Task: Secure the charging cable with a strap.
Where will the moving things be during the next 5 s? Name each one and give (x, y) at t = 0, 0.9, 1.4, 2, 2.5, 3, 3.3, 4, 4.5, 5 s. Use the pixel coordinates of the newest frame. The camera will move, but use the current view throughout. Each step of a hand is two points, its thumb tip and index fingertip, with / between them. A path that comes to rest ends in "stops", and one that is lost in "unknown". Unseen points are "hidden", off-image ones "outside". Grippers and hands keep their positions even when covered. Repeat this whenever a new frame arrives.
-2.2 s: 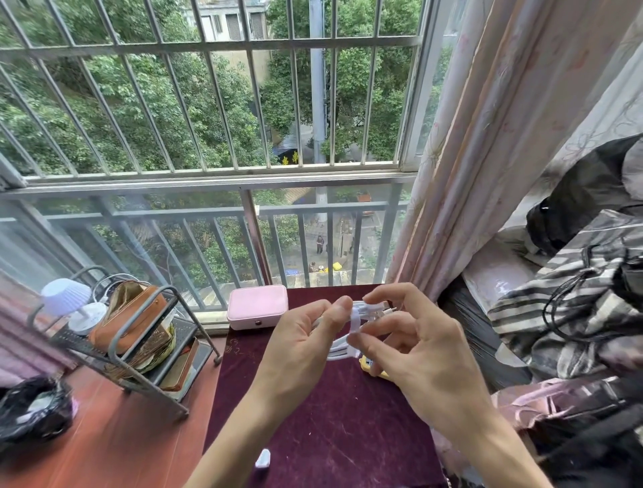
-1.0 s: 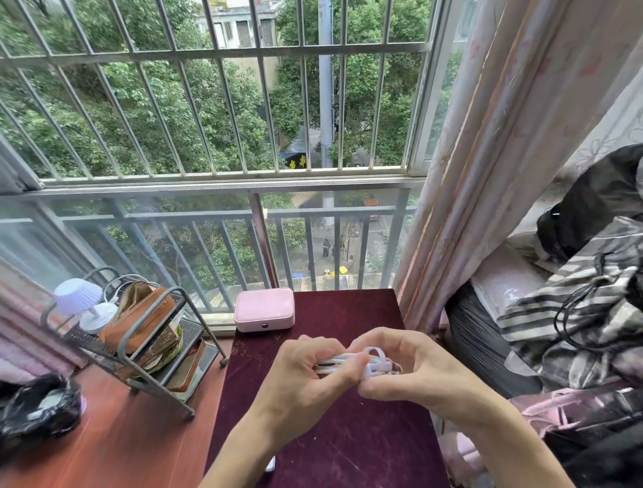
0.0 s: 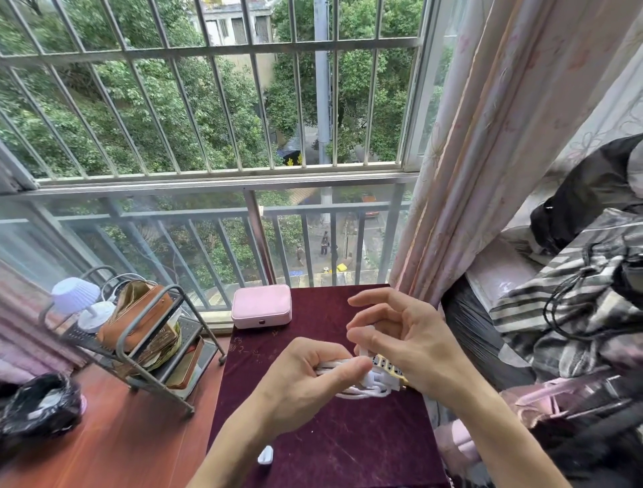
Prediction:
coiled white charging cable with strap: (357, 380) (348, 360) (348, 358) (348, 355) (348, 360) (347, 360) (345, 351) (348, 353) (350, 367) (349, 364)
left hand: (369, 361)/(364, 392) (338, 313)/(326, 363) (348, 311)/(334, 349) (349, 316)/(341, 350) (352, 324)/(347, 350) (355, 327)/(353, 348) (346, 316)/(348, 341) (352, 321)/(346, 343) (362, 342)/(346, 367) (327, 343)/(339, 355)
right hand: (348, 335)/(349, 303) (352, 344)/(361, 329) (348, 347)/(357, 335) (352, 348)/(359, 329) (352, 356)/(364, 334) (364, 350)/(381, 334) (348, 358)/(374, 349) (350, 333)/(383, 339) (357, 360)/(350, 349) (358, 351)/(355, 348)

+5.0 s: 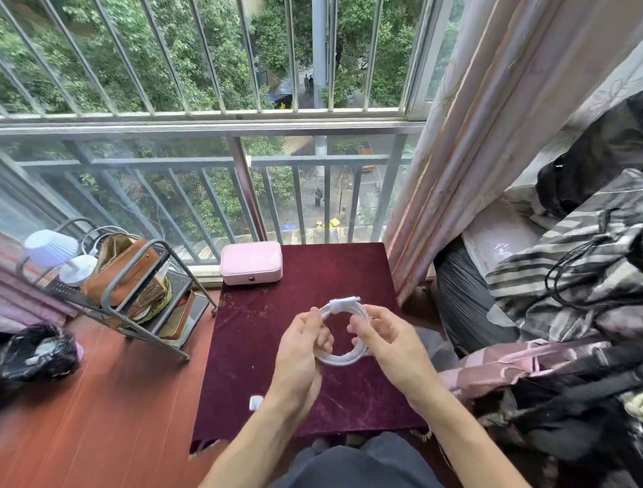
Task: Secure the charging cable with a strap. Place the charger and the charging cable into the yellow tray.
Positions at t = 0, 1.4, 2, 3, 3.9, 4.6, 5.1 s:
coiled white charging cable with strap: (341, 332) (365, 404) (302, 410) (12, 476) outside outside outside
small white charger plug: (256, 403) (259, 401) outside outside outside outside outside
left hand: (317, 310)/(330, 322) (268, 394)/(260, 404) outside outside outside outside outside
right hand: (351, 320)/(347, 315) (376, 405)/(369, 409) (314, 401)/(313, 415) (21, 464)/(30, 479) outside outside outside

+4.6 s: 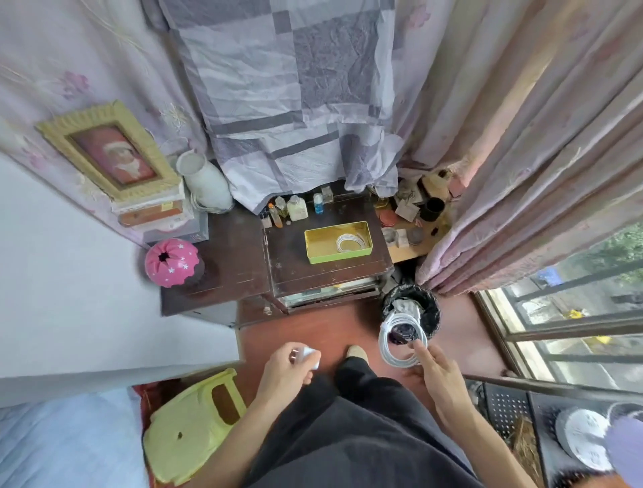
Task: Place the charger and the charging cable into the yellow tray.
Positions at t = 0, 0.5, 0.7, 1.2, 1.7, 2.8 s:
coiled white charging cable with strap: (402, 339) (374, 276) (366, 263) (353, 236) (347, 242) (348, 241)
small white charger plug: (307, 357) (289, 299) (294, 272) (317, 246) (316, 251) (318, 238)
left hand: (314, 352)/(308, 350) (292, 297)/(288, 295) (298, 269)/(292, 269) (321, 242)/(317, 246) (322, 248)/(316, 251) (323, 238)/(315, 242)
right hand: (413, 343)/(403, 355) (385, 278)/(382, 296) (374, 264)/(377, 267) (361, 231)/(365, 236) (356, 241)/(361, 242) (374, 262)/(371, 261)

